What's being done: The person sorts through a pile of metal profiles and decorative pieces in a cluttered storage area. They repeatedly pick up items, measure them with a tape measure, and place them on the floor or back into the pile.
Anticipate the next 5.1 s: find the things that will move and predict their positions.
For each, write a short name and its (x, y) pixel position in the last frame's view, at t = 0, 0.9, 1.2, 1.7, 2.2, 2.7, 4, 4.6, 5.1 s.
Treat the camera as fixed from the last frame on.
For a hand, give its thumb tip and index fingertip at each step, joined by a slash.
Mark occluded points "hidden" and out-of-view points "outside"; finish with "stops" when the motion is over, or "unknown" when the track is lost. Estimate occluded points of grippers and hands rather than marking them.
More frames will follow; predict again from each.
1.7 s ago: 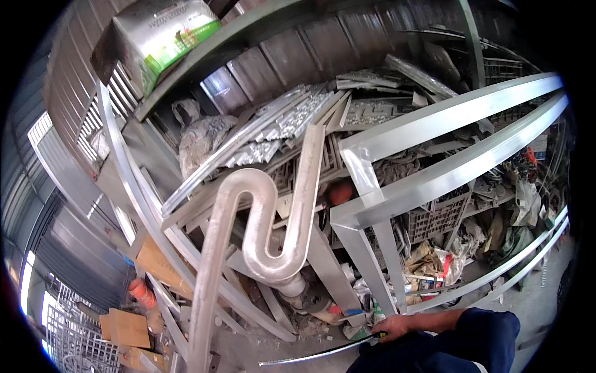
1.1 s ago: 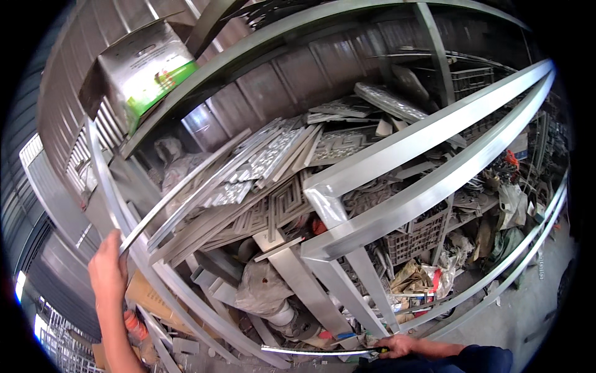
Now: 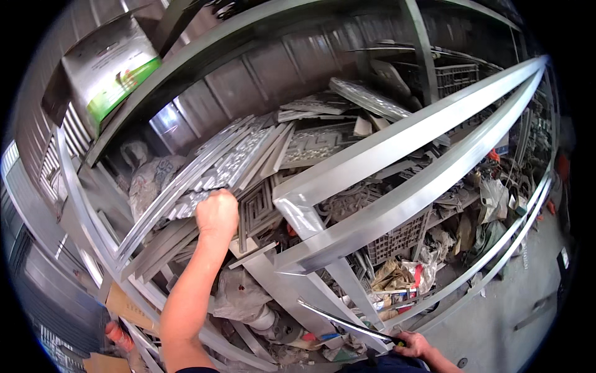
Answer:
yellow and black tape measure: (396, 341) (413, 343) (413, 340) (406, 339) (399, 341) (391, 356) (386, 364) (392, 368) (414, 366)
bundle of short flat metal strips: (270, 151) (270, 151) (270, 151) (270, 151) (270, 151) (270, 151) (270, 151) (270, 151) (291, 145)
bunch of S-curved metal bars: (182, 182) (182, 182) (182, 182) (182, 182) (177, 207) (178, 199) (192, 201) (229, 171) (229, 171)
left hand: (231, 204)/(225, 202) (252, 165)/(248, 173) (286, 167)/(260, 171) (302, 168)/(276, 169) (158, 239)/(148, 240) (149, 242)/(143, 230) (167, 254)/(154, 237) (230, 245)/(225, 229) (267, 167)/(279, 156)
right hand: (397, 351)/(396, 338) (412, 350)/(411, 338) (412, 349)/(411, 337) (407, 345)/(403, 336) (400, 350)/(398, 338) (390, 365)/(390, 352) (384, 372)/(384, 359) outside/(391, 361) (410, 371)/(414, 359)

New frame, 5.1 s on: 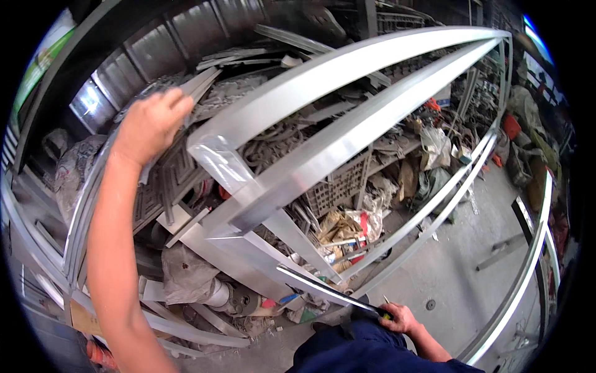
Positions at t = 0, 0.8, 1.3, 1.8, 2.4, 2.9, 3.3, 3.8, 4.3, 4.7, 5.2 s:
yellow and black tape measure: (384, 315) (379, 309) (375, 308) (380, 306) (388, 298) (387, 289) (385, 297) (380, 285) (374, 282) stops
bundle of short flat metal strips: (197, 86) (177, 50) (178, 62) (194, 88) (206, 51) (210, 79) (185, 49) (165, 77) (148, 107) stops
S-curved metal bar: hidden hidden hidden hidden hidden hidden hidden (107, 99) (137, 148) (80, 166) (67, 146)
left hand: (170, 115)/(183, 98) (141, 57)/(153, 31) (145, 85)/(158, 63) (184, 125)/(178, 113) (210, 36)/(189, 37) (224, 90)/(208, 86) (179, 16)/(153, 20) unknown
right hand: (381, 321)/(381, 308) (376, 317)/(378, 303) (372, 316)/(374, 303) (378, 314)/(379, 301) (387, 304)/(388, 292) (386, 294)/(386, 284) (383, 304)/(383, 292) (378, 293)/(378, 281) (373, 291)/(371, 279) (372, 296)/(370, 285) (372, 296)/(370, 285)

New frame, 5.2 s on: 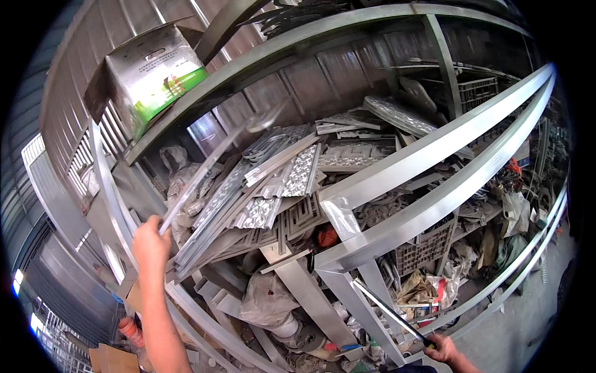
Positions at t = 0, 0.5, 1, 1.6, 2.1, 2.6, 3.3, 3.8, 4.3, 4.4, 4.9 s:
yellow and black tape measure: (429, 344) (433, 344) (433, 348) (434, 344) (449, 358) (458, 342) (458, 344) (451, 372) (461, 339) (464, 338) (450, 336)
bundle of short flat metal strips: (281, 159) (281, 159) (281, 159) (281, 159) (294, 147) (287, 139) (286, 141) (290, 143) (294, 145) (295, 146) (289, 125)
S-curved metal bar: (207, 168) (226, 172) (228, 183) (226, 190) hidden hidden hidden hidden hidden hidden hidden
left hand: (166, 232)/(158, 224) (183, 222)/(168, 226) (199, 224)/(192, 229) (211, 214)/(191, 212) (263, 167)/(256, 161) (253, 158)/(242, 151) (266, 152)/(249, 149) unknown
right hand: (425, 352)/(428, 342) (429, 351)/(433, 342) (430, 354)/(433, 346) (430, 350)/(433, 340) (444, 362)/(448, 355) (454, 347)/(459, 339) (455, 349)/(459, 342) (451, 372)/(454, 365) (461, 343)/(463, 340) (462, 340)/(463, 338) (446, 340)/(449, 335)

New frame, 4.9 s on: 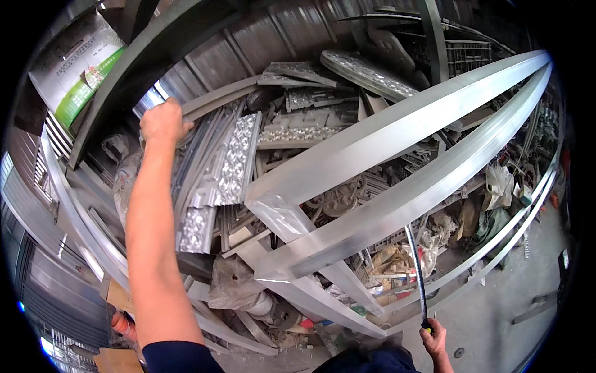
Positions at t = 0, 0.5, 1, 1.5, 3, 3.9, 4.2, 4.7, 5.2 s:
yellow and black tape measure: (426, 326) (424, 327) (415, 325) (423, 323) (410, 324) (423, 321) (420, 319) (420, 327) (423, 323)
bundle of short flat metal strips: (219, 96) (227, 96) (247, 116) hidden hidden hidden hidden hidden hidden
bunch of S-curved metal bars: (197, 154) (197, 154) (197, 154) (167, 118) (212, 161) (238, 173) stops
S-curved metal bar: hidden hidden hidden (181, 199) (181, 199) (181, 199) (190, 178) (206, 140) (217, 123)
left hand: (189, 127)/(169, 115) (214, 125)/(194, 121) (240, 176)/(226, 162) (153, 191)/(145, 185) (210, 225)/(201, 210) (175, 302)/(149, 270) (177, 247)/(162, 230) (183, 200)/(164, 199) (182, 167)/(176, 164)
right hand: (423, 331)/(426, 324) (418, 331)/(423, 324) (412, 329)/(416, 321) (420, 328)/(424, 319) (406, 330)/(410, 320) (418, 327)/(421, 317) (415, 325)/(419, 315) (417, 331)/(422, 322) (419, 328)/(423, 317)

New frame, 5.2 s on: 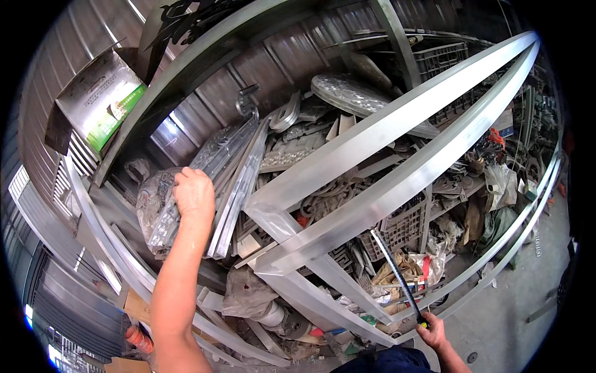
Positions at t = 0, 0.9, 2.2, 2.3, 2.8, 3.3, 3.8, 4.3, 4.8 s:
yellow and black tape measure: (423, 323) (424, 318) (414, 323) (413, 324) (411, 326) (413, 320) (415, 320) (417, 323) (424, 327)
bunch of S-curved metal bars: (240, 182) (240, 182) (240, 182) (240, 182) (240, 182) (240, 182) (242, 189) (237, 185) (237, 201)
S-curved metal bar: (223, 149) (227, 170) (216, 192) (214, 191) (230, 169) (233, 168) hidden hidden hidden
left hand: (198, 184)/(193, 181) (242, 232)/(222, 213) (204, 222)/(209, 228) (202, 224)/(206, 227) (205, 230)/(200, 218) (228, 224)/(207, 218) (244, 244)/(225, 210) (229, 240)/(217, 202) (216, 239)/(195, 222)
right hand: (418, 327)/(423, 317) (420, 323)/(424, 313) (410, 329)/(414, 319) (409, 330)/(413, 320) (407, 331)/(412, 321) (408, 326)/(412, 316) (411, 326)/(414, 315) (414, 330)/(417, 319) (419, 333)/(421, 323)

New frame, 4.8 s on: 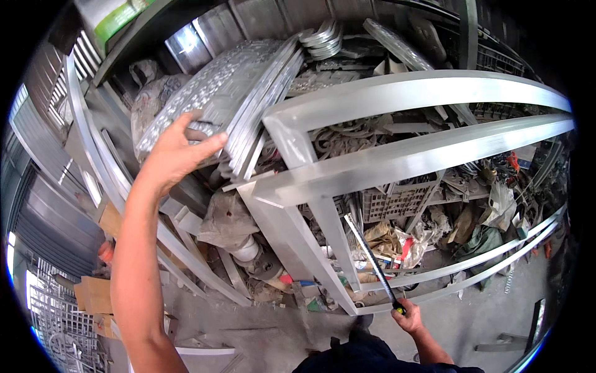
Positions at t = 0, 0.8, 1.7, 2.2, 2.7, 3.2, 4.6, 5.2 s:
yellow and black tape measure: (399, 308) (311, 356) (264, 326) (265, 341) (261, 345) stops
Greek-key patterned metal strip: hidden (222, 366) (222, 366) (227, 367) (231, 368) (241, 363) hidden hidden
long Greek-key patterned metal strip: hidden hidden (267, 317) (267, 317) (267, 317) (267, 317) (268, 316) (251, 335)
left hand: (224, 140)/(201, 119) outside outside (239, 361)/(241, 363) (244, 362)/(246, 365) (261, 362)/(265, 362) (264, 321)/(264, 320) (245, 340)/(245, 335)
right hand: (392, 312)/(397, 302) (310, 361)/(309, 350) (261, 332)/(265, 324) (263, 339)/(266, 339) (258, 345)/(263, 345) stops

